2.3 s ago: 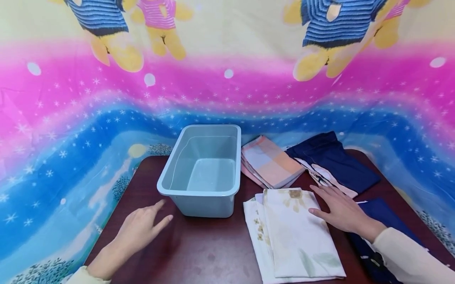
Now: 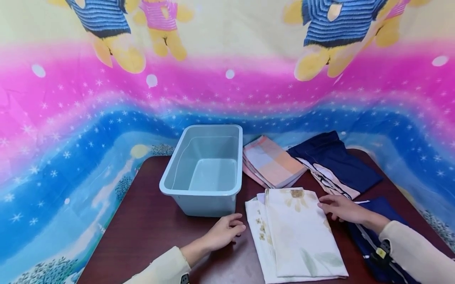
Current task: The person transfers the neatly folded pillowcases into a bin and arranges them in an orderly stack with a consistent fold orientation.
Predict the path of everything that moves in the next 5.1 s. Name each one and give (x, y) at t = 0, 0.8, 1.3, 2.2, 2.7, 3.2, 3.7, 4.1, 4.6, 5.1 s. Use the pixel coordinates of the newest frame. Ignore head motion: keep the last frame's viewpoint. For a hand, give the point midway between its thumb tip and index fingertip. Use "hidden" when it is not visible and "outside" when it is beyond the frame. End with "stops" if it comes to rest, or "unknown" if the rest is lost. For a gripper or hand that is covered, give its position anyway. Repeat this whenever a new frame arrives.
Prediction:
folded white floral pillowcases: (296, 234) (296, 234) (296, 234) (299, 233) (297, 232) (298, 233) (298, 232) (296, 231) (295, 228) (298, 222)
left hand: (245, 222) (250, 219) (255, 218) (266, 217) (271, 228) (274, 229) (275, 231) (274, 228) (271, 224) (273, 219)
right hand: (322, 203) (323, 204) (319, 209) (321, 214) (321, 215) (321, 216) (324, 213) (323, 212) (322, 207) (327, 201)

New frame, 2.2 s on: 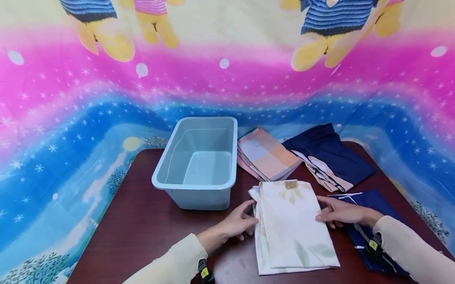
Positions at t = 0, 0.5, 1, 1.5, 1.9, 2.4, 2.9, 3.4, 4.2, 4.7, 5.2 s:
folded white floral pillowcases: (293, 226) (292, 225) (292, 226) (292, 225) (291, 224) (290, 221) (292, 215) (293, 211) (295, 202) (293, 197) (291, 192)
left hand: (260, 211) (266, 221) (268, 223) (269, 224) (268, 221) (266, 218) (268, 213) (269, 207) (268, 197) (268, 189) (265, 184)
right hand: (315, 207) (315, 208) (315, 209) (318, 206) (318, 205) (316, 201) (322, 195) (322, 192) (327, 181) (324, 176) (322, 171)

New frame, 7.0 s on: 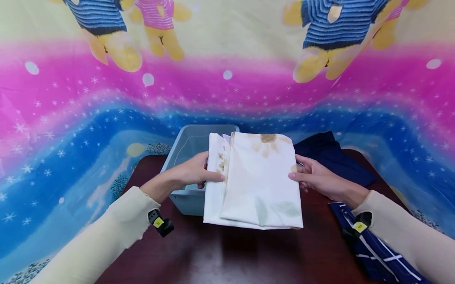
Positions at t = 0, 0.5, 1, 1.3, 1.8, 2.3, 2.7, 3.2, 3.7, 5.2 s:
folded white floral pillowcases: (254, 180) (241, 175) (230, 174) (222, 170) (215, 167) (211, 163) (207, 160) (203, 155) (202, 153) (202, 161)
left hand: (228, 169) (217, 166) (207, 164) (201, 161) (194, 159) (191, 155) (187, 152) (185, 145) (184, 142) (185, 153)
right hand: (289, 162) (276, 159) (265, 158) (258, 155) (252, 152) (246, 147) (242, 144) (235, 141) (233, 140) (230, 151)

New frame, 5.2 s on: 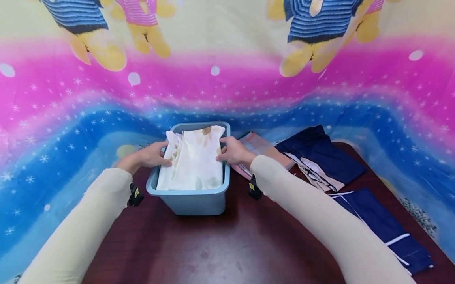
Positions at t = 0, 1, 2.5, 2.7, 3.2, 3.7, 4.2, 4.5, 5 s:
folded white floral pillowcases: (192, 159) (192, 165) (205, 175) stops
left hand: (175, 152) (175, 156) (179, 162) (179, 162) (174, 155) (187, 155) (202, 156) (212, 158) (226, 161)
right hand: (220, 147) (218, 151) (216, 153) (215, 154) (222, 153) (232, 153) (238, 156) (244, 157) (257, 160)

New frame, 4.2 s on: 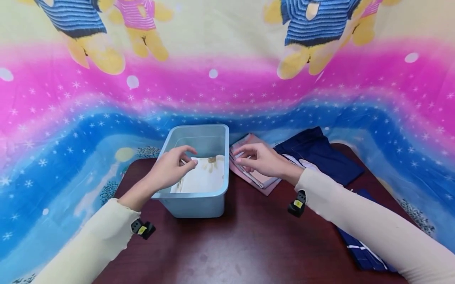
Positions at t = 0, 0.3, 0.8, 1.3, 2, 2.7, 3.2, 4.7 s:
left hand: (200, 159) (211, 160) (224, 163) (234, 170) (251, 180) (267, 194) (267, 195) (255, 184)
right hand: (237, 158) (242, 159) (256, 161) (267, 166) (276, 160) (286, 161) stops

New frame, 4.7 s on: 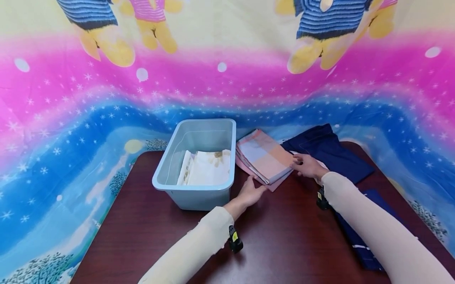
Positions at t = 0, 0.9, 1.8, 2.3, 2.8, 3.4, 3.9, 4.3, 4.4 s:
folded pink plaid pillowcases: (265, 159) (265, 160) (270, 171) (276, 183) (280, 195) (281, 198) stops
left hand: (262, 181) (260, 179) (257, 181) (258, 189) stops
right hand: (295, 160) (295, 164) (298, 179) (298, 190) (301, 193) (301, 197) stops

